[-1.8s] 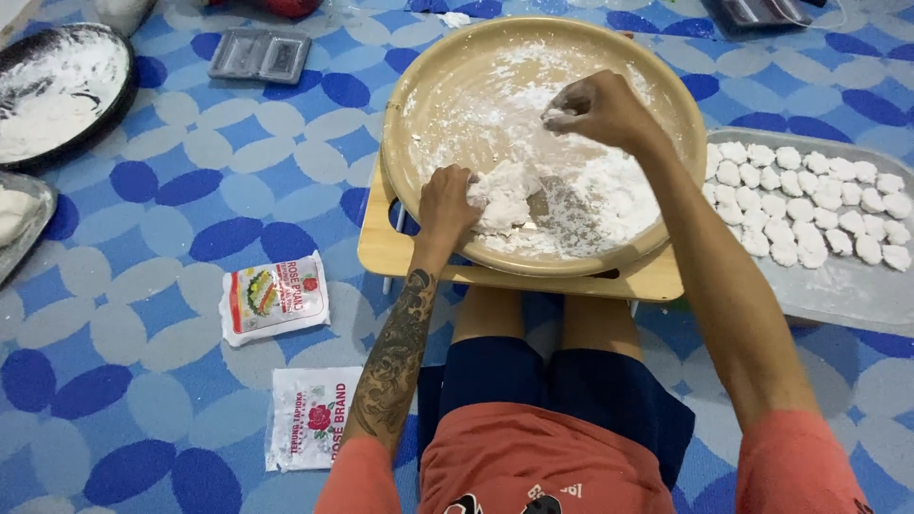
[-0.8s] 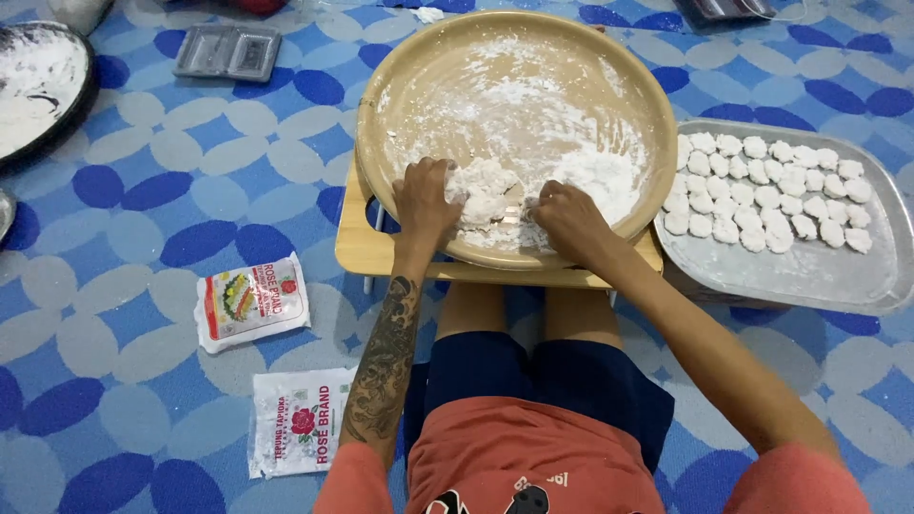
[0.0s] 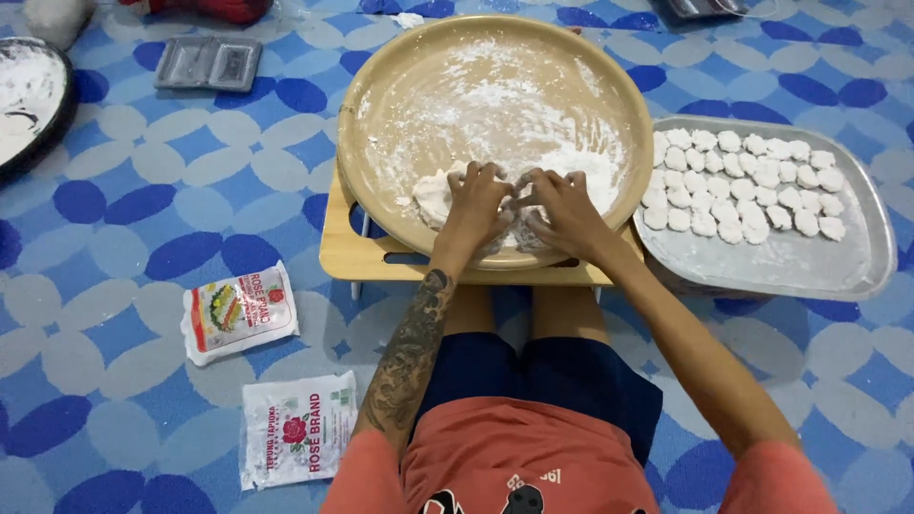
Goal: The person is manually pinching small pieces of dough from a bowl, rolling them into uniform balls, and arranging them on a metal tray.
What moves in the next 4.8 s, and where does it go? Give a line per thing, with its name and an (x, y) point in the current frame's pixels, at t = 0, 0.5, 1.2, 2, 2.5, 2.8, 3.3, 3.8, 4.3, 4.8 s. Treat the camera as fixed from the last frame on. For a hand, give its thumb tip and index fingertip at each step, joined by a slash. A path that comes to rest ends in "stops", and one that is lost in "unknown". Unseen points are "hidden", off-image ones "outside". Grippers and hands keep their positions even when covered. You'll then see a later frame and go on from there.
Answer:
small white dough piece: (520, 204) (523, 211) (526, 224) (522, 222) (524, 226) (521, 219) (517, 222) (509, 216) (508, 213) (515, 208)
large white dough lump: (443, 196) (458, 196) (464, 196) (465, 196) (467, 199) (466, 196) (463, 196) (466, 195) (440, 191) (440, 191)
left hand: (502, 219)/(510, 199) (495, 212)/(503, 179) (476, 191)/(479, 168) (475, 196)/(480, 173) (476, 199)/(481, 179) (475, 200)/(480, 179) (474, 200)/(480, 180) (475, 197)/(480, 181) (501, 195)/(502, 190) (506, 188)/(507, 180)
right hand: (535, 213)/(529, 182) (520, 211)/(524, 201) (548, 231)/(535, 230) (537, 226)/(524, 221) (528, 237)/(526, 218) (529, 216)/(525, 207) (529, 222)/(524, 216) (513, 220)/(512, 212) (513, 213)/(527, 199) (518, 217)/(521, 201)

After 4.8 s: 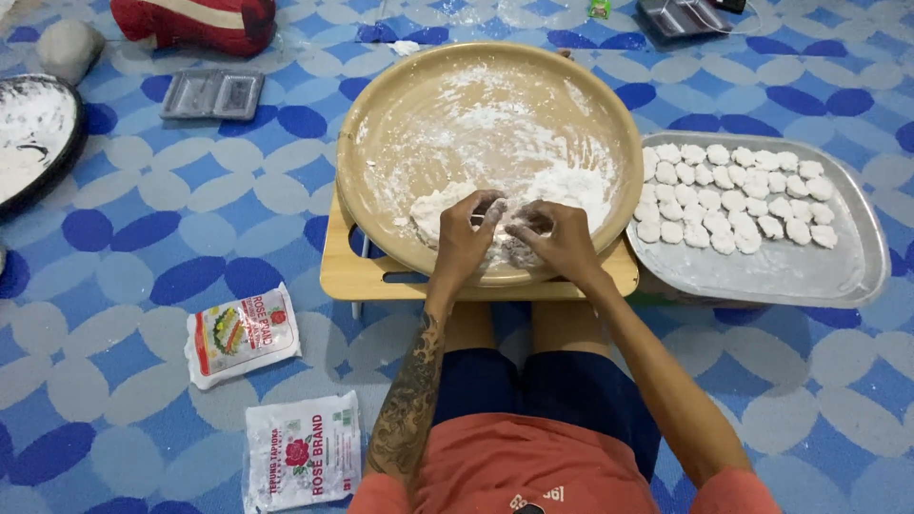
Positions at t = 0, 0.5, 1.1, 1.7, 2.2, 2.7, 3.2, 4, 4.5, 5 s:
small white dough piece: (511, 224) (531, 238) (527, 245) (526, 250) (519, 255) (501, 239) (511, 211) (516, 217) (532, 222) (521, 237)
left hand: (501, 205)/(502, 197) (498, 211)/(499, 199) (488, 209)/(488, 198) (483, 211)/(488, 197) (483, 213)/(488, 199) (481, 213)/(487, 198) (510, 216)/(507, 204) (513, 220)/(512, 203) (497, 208)/(499, 189) (491, 213)/(487, 192)
right hand: (514, 232)/(517, 217) (540, 240)/(537, 236) (531, 245)/(528, 237) (525, 265)/(520, 248) (518, 262)/(518, 252) (513, 246)/(509, 243) (519, 220)/(522, 208) (516, 227)/(523, 215) (528, 229)/(534, 211) (523, 235)/(521, 234)

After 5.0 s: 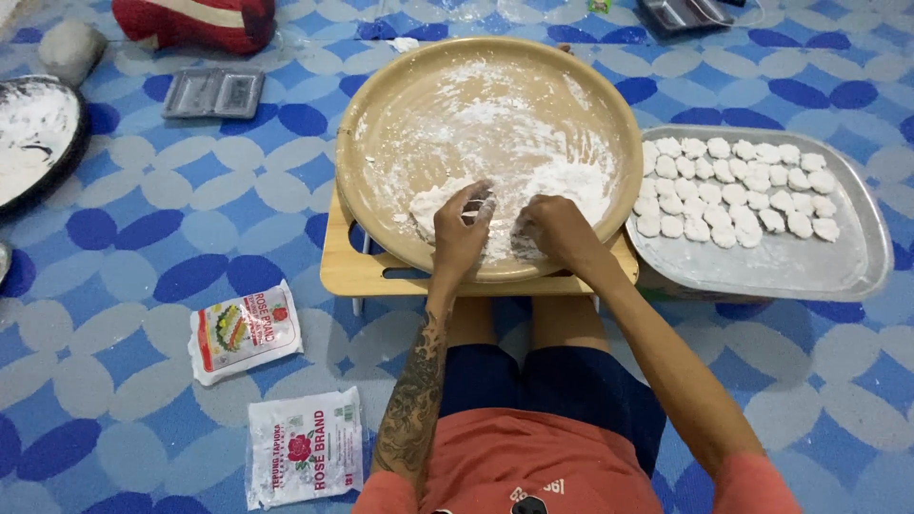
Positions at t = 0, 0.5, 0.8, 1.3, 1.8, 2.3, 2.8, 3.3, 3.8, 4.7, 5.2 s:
small white dough piece: (523, 228) (513, 200) (509, 200) (515, 199) (514, 196) (516, 199) (522, 194) (526, 197) (527, 190) stops
left hand: (493, 204)/(488, 183) (514, 209)/(511, 196) (503, 208)/(503, 195) (513, 213)/(508, 194) (511, 211)/(508, 192) (508, 206)/(503, 193) (512, 201)/(509, 186) (522, 201)/(521, 190) (522, 208)/(518, 189) (520, 200)/(526, 179) (513, 201)/(508, 190)
right hand: (524, 227)/(522, 225) (517, 210)/(526, 198) (519, 205)/(525, 192) (519, 205)/(527, 200) (515, 209)/(526, 196) (519, 205)/(530, 192) (527, 202)/(532, 190) (525, 206)/(532, 194) (527, 200)/(535, 187) (530, 195)/(537, 191) (532, 192)/(540, 185)

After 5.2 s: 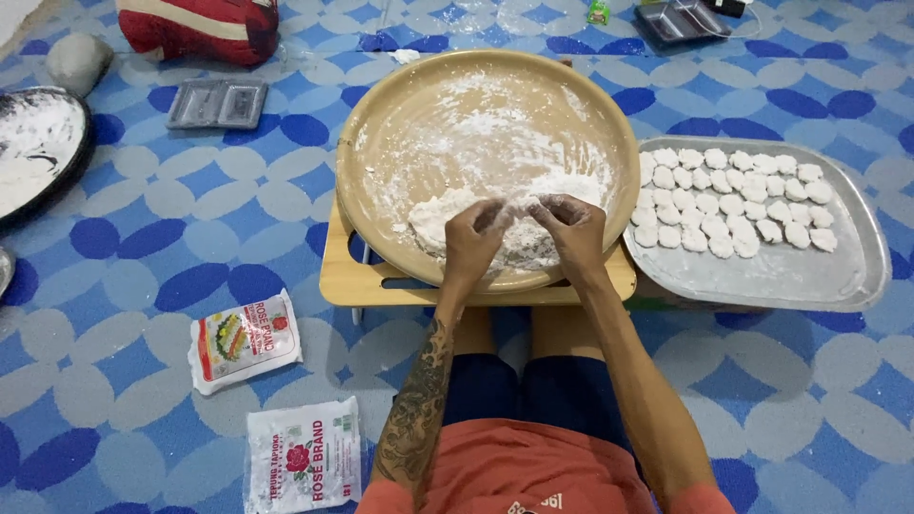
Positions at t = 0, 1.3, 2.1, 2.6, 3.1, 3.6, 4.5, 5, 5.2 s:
left hand: (509, 216)/(505, 205) (518, 222)/(512, 207) (510, 211)/(507, 198) (510, 210)/(505, 199) (513, 218)/(497, 188) (515, 217)/(495, 188) (511, 212)/(482, 186) (511, 211)/(493, 194) (509, 214)/(488, 193)
right hand: (528, 208)/(536, 201) (525, 206)/(532, 206) (513, 221)/(529, 200) (506, 228)/(523, 205) (518, 219)/(530, 198) (518, 211)/(526, 209) (526, 203)/(531, 204) stops

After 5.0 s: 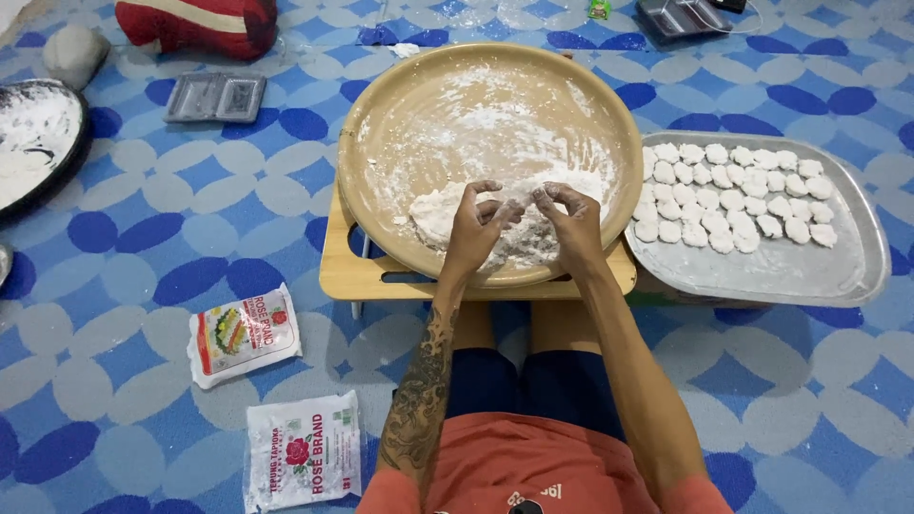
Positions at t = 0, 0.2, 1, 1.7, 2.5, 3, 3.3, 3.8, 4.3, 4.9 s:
left hand: (514, 204)/(496, 186) (512, 206)/(491, 185) (511, 205)/(476, 181) (511, 206)/(478, 174) (516, 207)/(491, 178) (516, 210)/(490, 181) (514, 206)/(490, 179) (524, 209)/(517, 187) (519, 208)/(512, 186) (514, 200)/(507, 186)
right hand: (531, 196)/(536, 195) (532, 196)/(538, 195) (518, 203)/(532, 194) (510, 214)/(525, 214) (521, 204)/(535, 194) (523, 202)/(530, 200) (524, 202)/(532, 200) (528, 193)/(534, 193) (529, 195)/(537, 188) (525, 201)/(533, 193)

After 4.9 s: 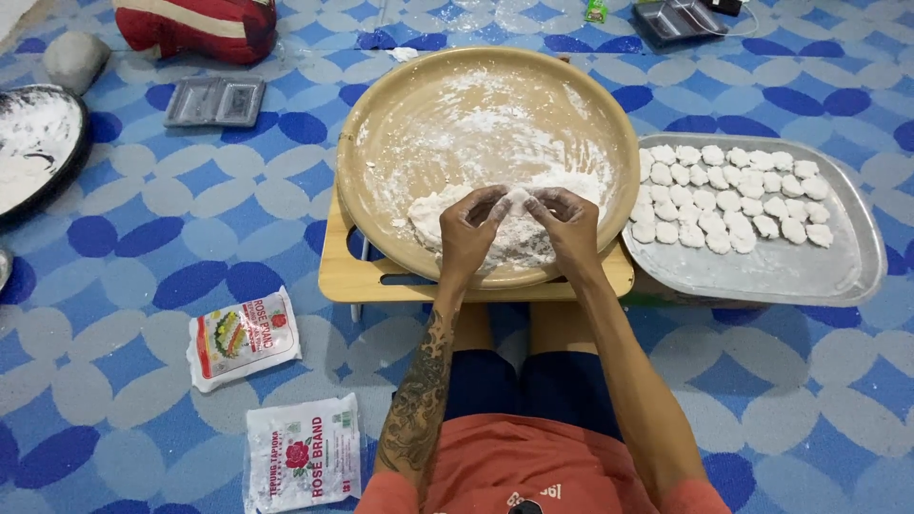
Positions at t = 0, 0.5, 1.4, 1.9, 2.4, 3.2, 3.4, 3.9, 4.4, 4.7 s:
small white dough piece: (518, 198) (518, 200) (520, 199) (580, 188) (784, 217) (788, 241) (778, 238) (749, 254) stops
large white dough lump: (434, 213) (434, 213) (434, 213) (434, 213) (434, 213) (434, 213) (434, 213) (434, 213) (442, 227) (445, 228)
left hand: (513, 202)/(505, 188) (512, 204)/(494, 175) (512, 211)/(490, 181) (536, 195)/(524, 170) (715, 218)/(718, 190) (709, 230)/(730, 208) (660, 209)/(678, 184) (437, 209)/(437, 183) (441, 232)/(443, 196) (440, 233)/(444, 201)
right hand: (524, 203)/(532, 195) (520, 205)/(530, 188) (520, 204)/(527, 200) (560, 192)/(561, 187) (743, 223)/(749, 214) (764, 238)/(775, 230) (767, 237)/(772, 228) (542, 213)/(543, 202) (473, 226)/(463, 201) (461, 216)/(472, 212)

